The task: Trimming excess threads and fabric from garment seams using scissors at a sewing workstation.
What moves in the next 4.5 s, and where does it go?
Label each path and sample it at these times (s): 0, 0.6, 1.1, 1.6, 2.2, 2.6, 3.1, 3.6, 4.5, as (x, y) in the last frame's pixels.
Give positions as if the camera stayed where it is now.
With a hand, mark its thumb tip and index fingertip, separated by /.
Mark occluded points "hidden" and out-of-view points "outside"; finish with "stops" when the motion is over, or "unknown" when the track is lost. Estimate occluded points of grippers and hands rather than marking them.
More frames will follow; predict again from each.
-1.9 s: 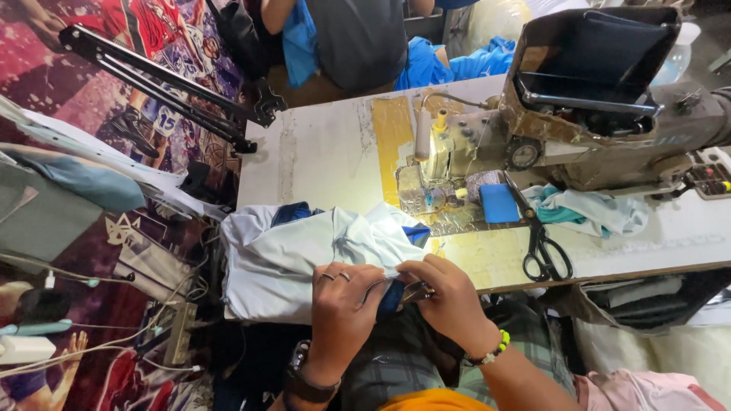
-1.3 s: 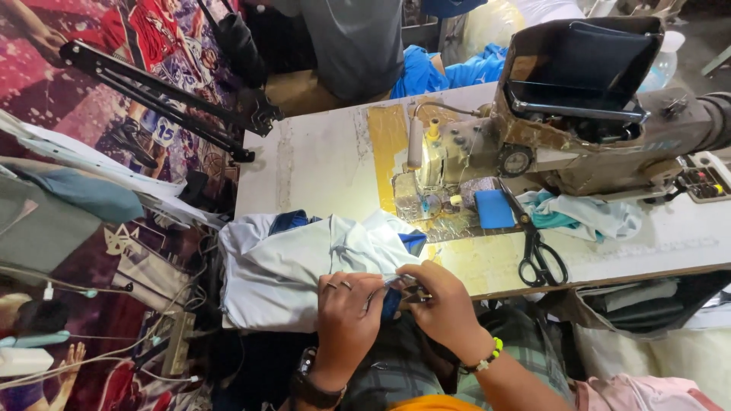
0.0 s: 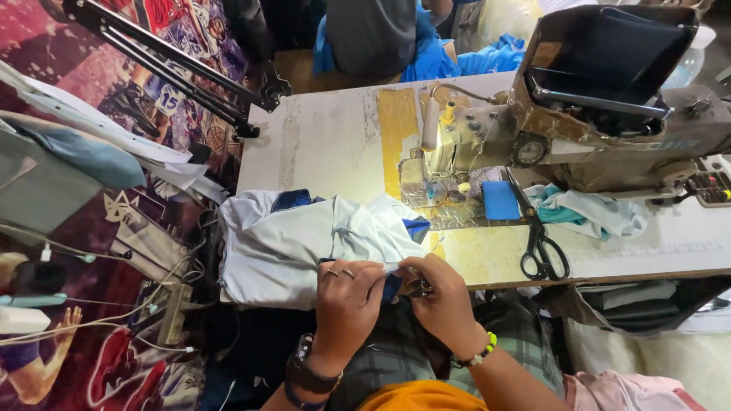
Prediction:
small blue-handled thread snips: (418, 283) (420, 283) (420, 283) (417, 283) (416, 280) (457, 247) (415, 282) (411, 292) (406, 288)
left hand: (383, 272)/(382, 276) (384, 267)/(384, 272) (384, 270)/(385, 274) (383, 272)/(384, 276) (383, 272)/(383, 272) (382, 261)/(381, 265) (368, 267)/(367, 275) (369, 269)/(373, 276) (371, 270)/(376, 276)
right hand: (422, 286)/(402, 268) (402, 276)/(401, 265) (421, 284)/(403, 265) (415, 282)/(402, 265) (406, 278)/(402, 264) (437, 248)/(442, 237) (404, 297)/(412, 277) (404, 302)/(407, 290) (404, 301)/(405, 287)

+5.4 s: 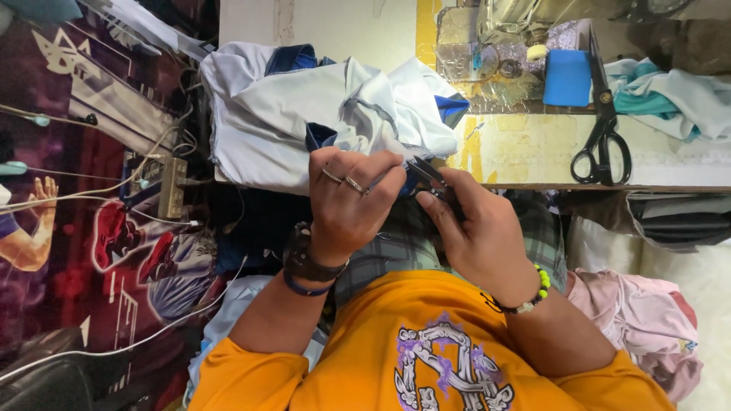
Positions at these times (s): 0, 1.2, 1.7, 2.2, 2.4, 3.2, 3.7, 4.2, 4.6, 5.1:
white shirt with blue trim: (323, 114) (314, 21) outside (302, 99) (300, 104) (333, 127) (320, 126) (322, 126) (325, 123) (329, 125)
small blue-handled thread snips: (435, 183) (557, 115) stops
left hand: (396, 165)/(409, 169) outside outside (429, 224)/(419, 214) (458, 202)/(450, 202) (446, 90)/(457, 97) (451, 102)/(463, 101) (465, 113)/(470, 106) (438, 100)/(451, 102) (428, 107)/(437, 110)
right hand: (431, 198)/(430, 186) (510, 139)/(534, 120) (539, 313)/(517, 312) (518, 283)/(524, 273) (459, 224)/(445, 172) (501, 102)/(498, 108) (501, 123)/(501, 113) (493, 110)/(484, 106) (504, 105)/(500, 103) (486, 126)/(481, 128)

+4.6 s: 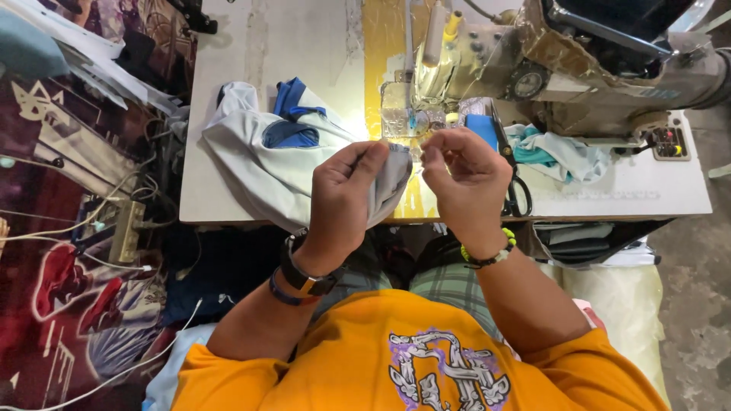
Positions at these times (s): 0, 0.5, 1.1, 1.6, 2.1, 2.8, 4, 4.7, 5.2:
white shirt with blue trim: (295, 160) (297, 162) (329, 153) (325, 158) (298, 152) (282, 168) (289, 165) stops
left hand: (381, 144)/(391, 146) (374, 150)/(382, 152) (273, 68)/(282, 74) (316, 111)/(326, 117) (344, 139)/(350, 140) (362, 150)/(377, 150) (368, 153)/(379, 153) stops
right hand: (428, 148)/(424, 147) (417, 164)/(414, 165) (475, 260)/(473, 264) (496, 276)/(496, 275) (486, 261)/(490, 263) (399, 165)/(392, 157) (412, 156)/(406, 152) (416, 153)/(411, 153) (407, 160)/(403, 154)

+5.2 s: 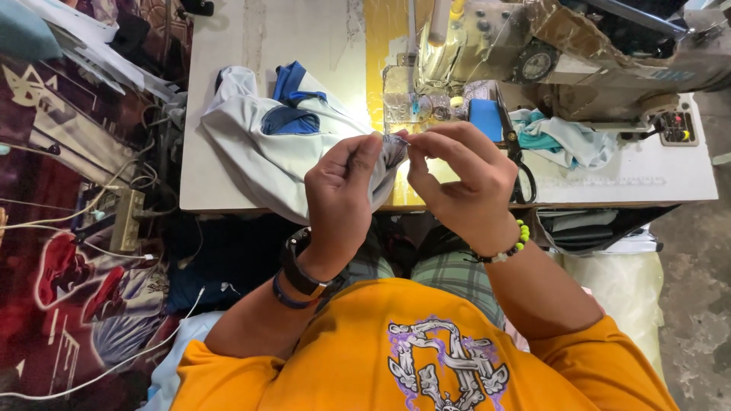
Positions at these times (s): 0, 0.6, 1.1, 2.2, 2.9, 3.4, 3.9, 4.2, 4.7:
white shirt with blue trim: (291, 148) (294, 145) (293, 145) (295, 147) (293, 147) (320, 144) (306, 142) (301, 146) (298, 145)
left hand: (373, 140)/(383, 139) (376, 140)/(382, 136) (373, 139)/(377, 134) (391, 149)/(398, 143) (371, 136)/(378, 137) (286, 82)/(298, 89) (364, 124)/(372, 135) (371, 145)/(382, 153) (369, 146)/(380, 158)
right hand: (413, 144)/(409, 137) (406, 143)/(406, 134) (417, 139)/(414, 133) (418, 144)/(414, 151) (427, 160)/(424, 166) (486, 239)/(486, 246) (483, 217)/(482, 208) (422, 160)/(414, 152) (419, 150)/(411, 151)

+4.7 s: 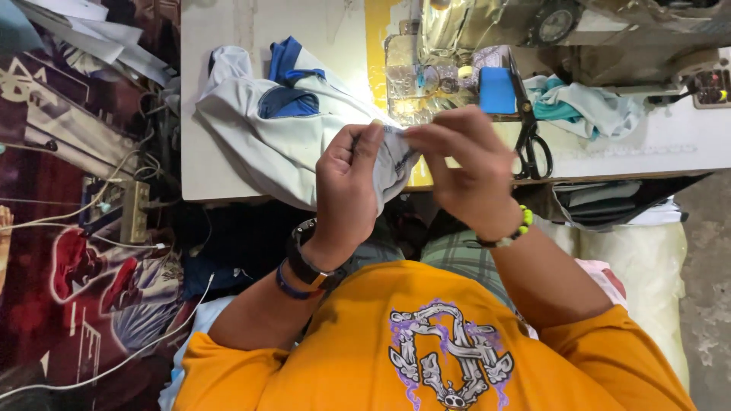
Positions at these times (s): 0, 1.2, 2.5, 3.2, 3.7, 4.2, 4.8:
white shirt with blue trim: (292, 131) (292, 127) (292, 130) (295, 126) (297, 126) (303, 122) (303, 116)
left hand: (369, 128)/(382, 140) (347, 117)/(359, 132) (334, 123)/(346, 136) (314, 122)/(331, 127) (301, 127)/(323, 129) (305, 121)/(320, 133) (311, 121)/(326, 130)
right hand: (423, 130)/(414, 132) (418, 115)/(410, 113) (412, 120)/(407, 119) (410, 126)/(404, 124) (408, 117)/(401, 118) (405, 117)/(401, 116) (416, 123)/(411, 119)

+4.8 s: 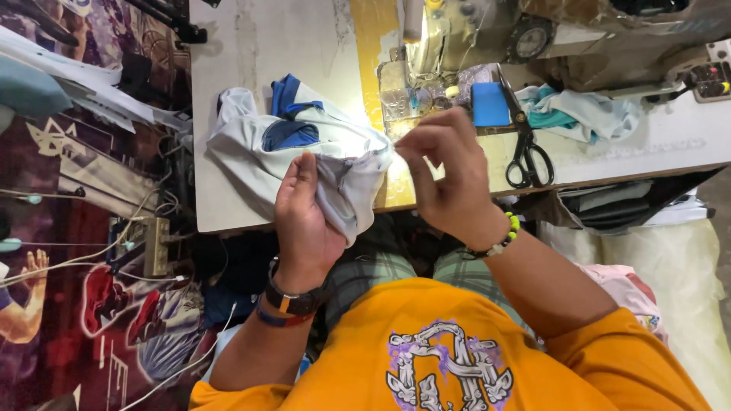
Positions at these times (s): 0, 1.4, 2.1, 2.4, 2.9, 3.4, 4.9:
white shirt with blue trim: (295, 154) (311, 151) (322, 153) (314, 155) (314, 164) (327, 175) (288, 168)
left hand: (303, 157)/(318, 164) (310, 165)/(309, 148) (348, 171)/(352, 188) (360, 178)/(364, 172) (353, 165)/(348, 166) (364, 145)/(352, 148) (394, 190)/(394, 188)
right hand: (400, 151)/(394, 148) (425, 148)/(422, 152) (423, 240)/(427, 237) (397, 211)/(387, 166) (386, 160)/(390, 149) (416, 143)/(413, 143) (411, 181)/(406, 170)

